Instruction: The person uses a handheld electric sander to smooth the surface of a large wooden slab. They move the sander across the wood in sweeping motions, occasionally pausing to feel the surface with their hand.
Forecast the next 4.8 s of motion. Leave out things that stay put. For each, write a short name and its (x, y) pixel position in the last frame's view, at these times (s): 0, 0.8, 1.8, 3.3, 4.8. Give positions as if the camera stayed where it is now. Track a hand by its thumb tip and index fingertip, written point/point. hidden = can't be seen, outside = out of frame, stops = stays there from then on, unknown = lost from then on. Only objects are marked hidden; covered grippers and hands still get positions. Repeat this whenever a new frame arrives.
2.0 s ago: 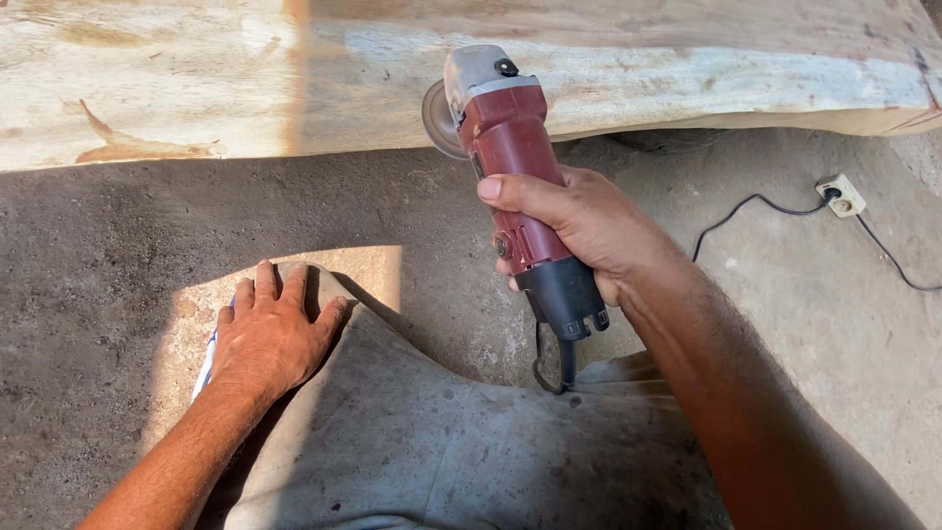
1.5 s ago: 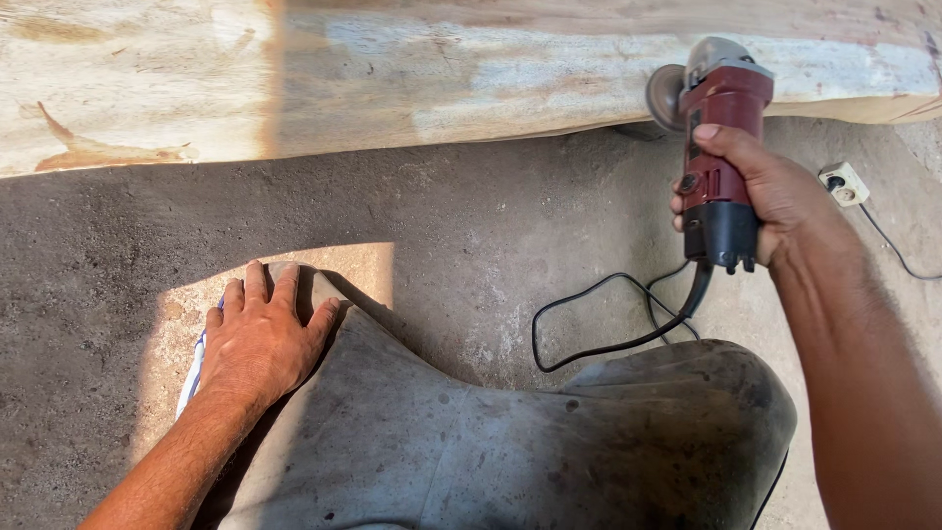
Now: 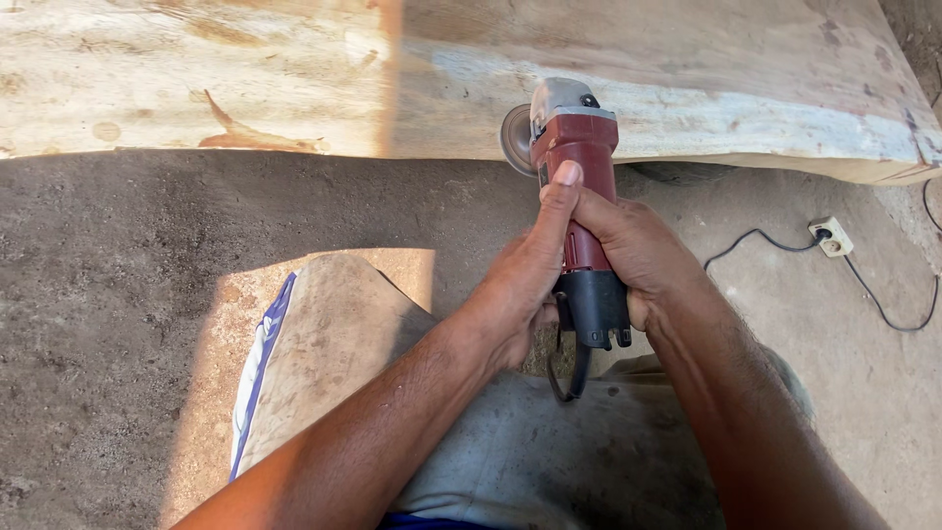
red corded electric sander: (577, 206) (458, 185) (509, 193) (677, 154) (666, 155)
left hand: (563, 177)/(579, 230) (458, 155)/(492, 185) (516, 167)/(538, 184) (699, 133)/(689, 159) (693, 128)/(678, 161)
right hand: (563, 181)/(549, 207) (413, 174)/(438, 196) (479, 185)/(488, 199) (659, 142)/(649, 170) (643, 132)/(633, 154)

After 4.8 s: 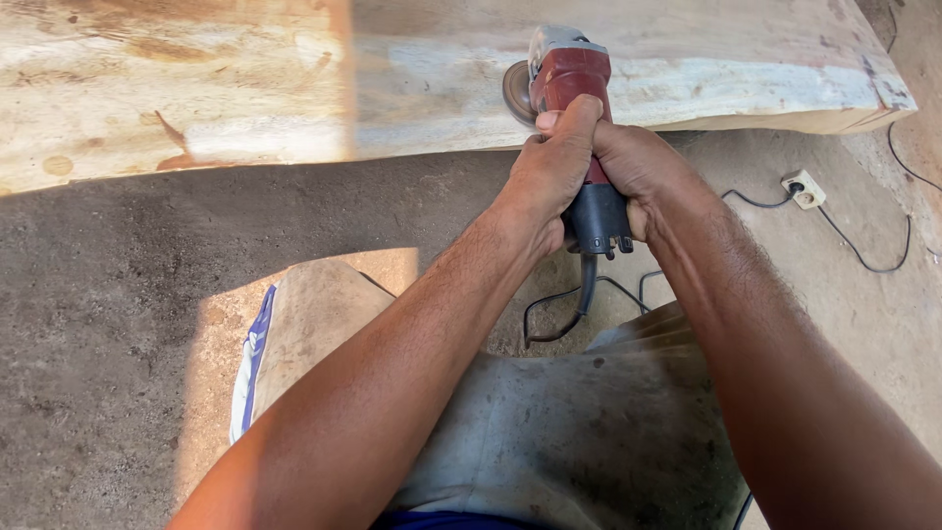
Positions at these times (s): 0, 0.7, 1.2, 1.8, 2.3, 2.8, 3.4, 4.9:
red corded electric sander: (578, 135) (513, 143) (641, 129) (488, 102) (650, 91) (660, 103) (660, 132) (412, 46)
left hand: (594, 104)/(598, 139) (521, 108)/(537, 139) (666, 85)/(662, 138) (488, 68)/(502, 108) (664, 51)/(662, 102) (661, 63)/(661, 103) (674, 103)/(669, 128) outside/(448, 47)
right hand: (544, 116)/(550, 139) (475, 129)/(478, 150) (619, 106)/(614, 132) (446, 97)/(445, 120) (628, 68)/(617, 96) (633, 79)/(622, 101) (639, 124)/(625, 142) (348, 11)/(369, 60)

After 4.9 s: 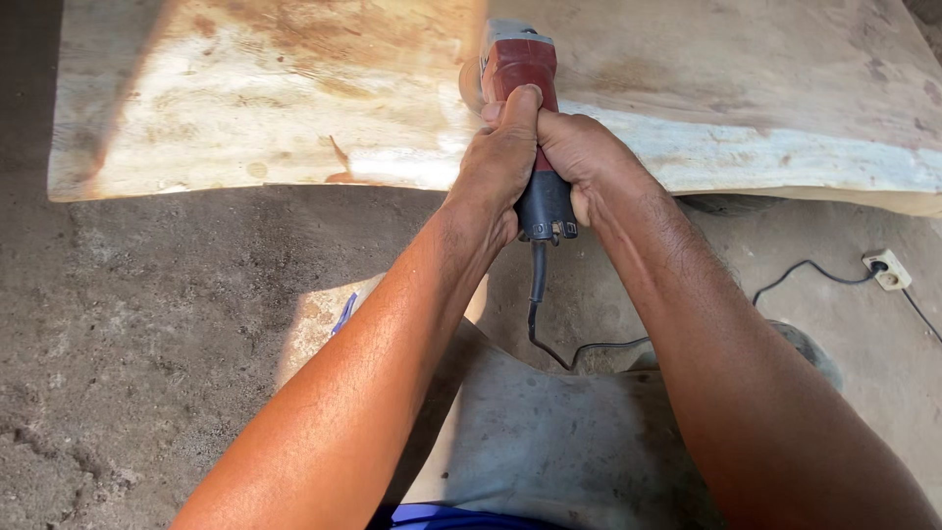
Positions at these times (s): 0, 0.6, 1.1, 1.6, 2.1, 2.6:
red corded electric sander: (527, 130) (239, 160) (473, 162) (393, 142) (248, 132) (150, 148)
left hand: (532, 90)/(548, 131) (213, 124)/(281, 149) (468, 116)/(507, 164) (383, 98)/(431, 146) (223, 87)/(297, 131) (112, 107)/(211, 142)
right hand: (494, 109)/(496, 139) (176, 164)/(217, 181) (418, 140)/(434, 157) (334, 126)/(356, 143) (170, 126)/(207, 141) (57, 150)/(112, 165)

